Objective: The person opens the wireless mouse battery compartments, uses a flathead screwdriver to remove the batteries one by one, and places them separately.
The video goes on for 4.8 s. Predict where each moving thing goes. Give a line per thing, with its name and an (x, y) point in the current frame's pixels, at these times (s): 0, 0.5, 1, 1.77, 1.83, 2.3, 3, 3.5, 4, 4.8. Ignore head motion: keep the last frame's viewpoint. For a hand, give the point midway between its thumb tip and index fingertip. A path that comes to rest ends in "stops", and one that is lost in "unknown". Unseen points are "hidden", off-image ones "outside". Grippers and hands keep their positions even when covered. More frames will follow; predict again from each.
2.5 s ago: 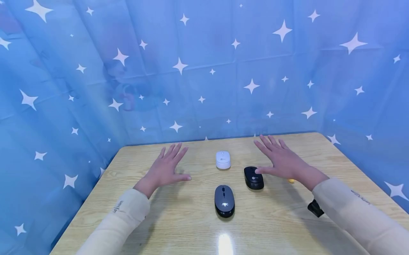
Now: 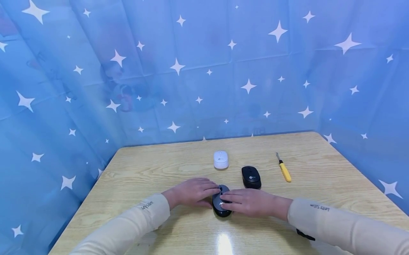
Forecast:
gray and black wireless mouse: (222, 200) (222, 200) (221, 200) (221, 195) (221, 194) (221, 191) (218, 186) (218, 186) (220, 190) (221, 197)
left hand: (221, 200) (222, 199) (222, 198) (222, 193) (222, 192) (220, 188) (217, 184) (219, 185) (219, 186) (224, 197)
right hand: (231, 209) (232, 207) (232, 207) (234, 198) (234, 198) (232, 193) (228, 178) (228, 174) (229, 176) (232, 181)

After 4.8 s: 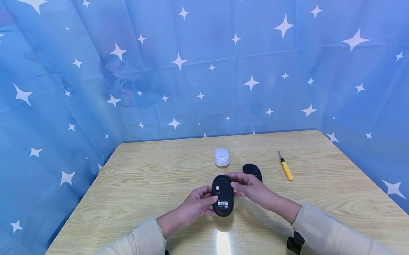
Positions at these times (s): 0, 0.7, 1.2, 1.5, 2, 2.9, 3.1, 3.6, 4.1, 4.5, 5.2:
black battery cover: (224, 181) (224, 182) (224, 182) (224, 183) (225, 183) (224, 177) (224, 176) (226, 172) (232, 168) (238, 171) (243, 185)
right hand: (233, 179) (229, 182) (228, 184) (228, 184) (228, 184) (229, 176) (230, 175) (233, 171) (240, 168) (245, 171) (251, 185)

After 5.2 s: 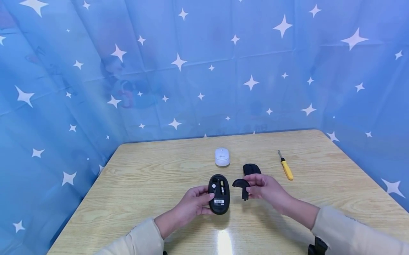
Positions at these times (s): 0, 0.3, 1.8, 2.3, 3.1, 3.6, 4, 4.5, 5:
black battery cover: (243, 184) (242, 196) (242, 205) stops
right hand: (251, 185) (250, 197) (249, 207) (249, 207) (250, 206) (254, 193) (263, 176) (286, 160) (296, 163)

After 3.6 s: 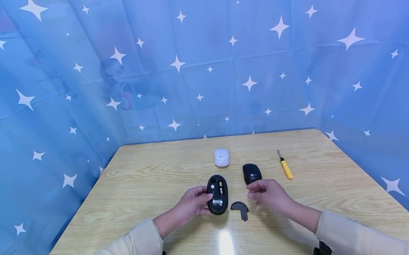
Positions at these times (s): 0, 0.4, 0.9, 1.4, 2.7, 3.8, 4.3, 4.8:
yellow-handled flathead screwdriver: (284, 165) (284, 165) (284, 165) (284, 165) (285, 165) (282, 160) (272, 154) (259, 155)
right hand: (253, 193) (262, 175) (285, 160) (295, 162) (292, 170) (290, 162) (282, 155) (273, 154)

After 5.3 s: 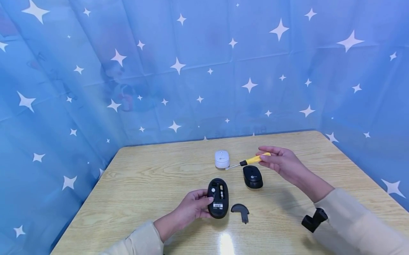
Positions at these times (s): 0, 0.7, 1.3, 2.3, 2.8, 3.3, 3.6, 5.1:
gray and black wireless mouse: (218, 198) (219, 201) (221, 203) (221, 202) (220, 201) (221, 205) (222, 206) (220, 198)
yellow-handled flathead screwdriver: (249, 161) (246, 172) (237, 171) (228, 177) (225, 177) (229, 171) (230, 170) (232, 161)
right hand: (265, 153) (254, 152) (245, 150) (230, 170) (226, 173) (232, 157) (233, 154) (239, 147)

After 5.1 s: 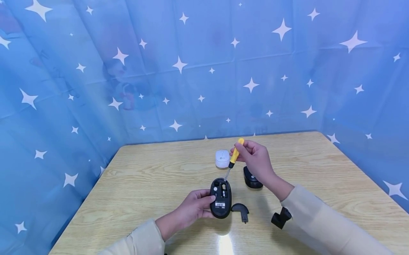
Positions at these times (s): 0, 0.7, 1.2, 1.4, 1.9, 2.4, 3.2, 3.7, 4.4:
yellow-handled flathead screwdriver: (233, 161) (226, 173) (225, 174) (227, 171) (230, 168) (232, 169) (231, 173) (233, 167) (231, 168)
right hand: (240, 147) (229, 165) (227, 166) (229, 161) (234, 154) (236, 157) (235, 162) (238, 153) (235, 152)

